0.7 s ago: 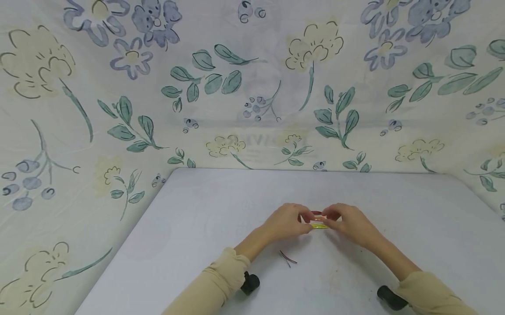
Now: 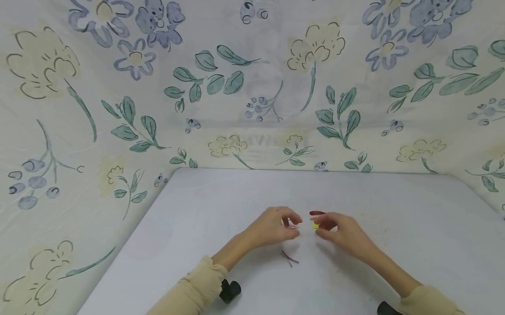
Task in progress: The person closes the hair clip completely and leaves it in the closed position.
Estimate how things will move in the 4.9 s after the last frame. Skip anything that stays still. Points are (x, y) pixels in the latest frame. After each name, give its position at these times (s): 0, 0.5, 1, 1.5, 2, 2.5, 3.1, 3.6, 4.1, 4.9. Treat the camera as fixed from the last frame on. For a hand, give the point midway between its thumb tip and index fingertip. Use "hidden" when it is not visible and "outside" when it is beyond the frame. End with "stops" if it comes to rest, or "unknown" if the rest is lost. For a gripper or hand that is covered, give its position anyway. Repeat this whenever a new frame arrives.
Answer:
red snap hair clip: (290, 258) (290, 258) (290, 258) (288, 256) (289, 259) (289, 256) (291, 242) (294, 225) (300, 204) (304, 199)
left hand: (286, 226) (278, 233) (273, 243) (270, 251) (269, 252) (270, 251) (273, 238) (276, 221) (280, 201) (286, 197)
right hand: (302, 227) (292, 237) (284, 248) (278, 257) (280, 262) (281, 259) (282, 245) (286, 227) (291, 206) (295, 199)

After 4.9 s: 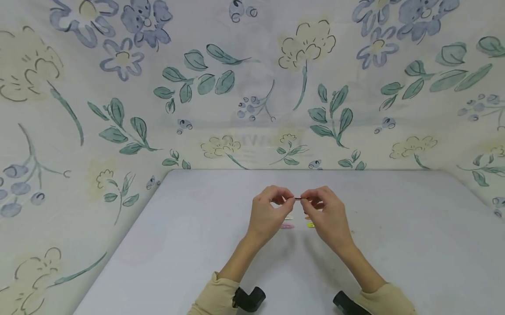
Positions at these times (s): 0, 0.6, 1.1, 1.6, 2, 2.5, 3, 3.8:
red snap hair clip: (297, 199) (297, 198) (298, 201) (297, 200) (297, 201) (297, 203) (291, 201) (287, 191)
left hand: (280, 198) (279, 198) (279, 200) (278, 200) (278, 201) (278, 204) (273, 203) (269, 191)
right hand: (289, 199) (289, 199) (289, 201) (289, 200) (287, 201) (286, 203) (283, 203) (279, 193)

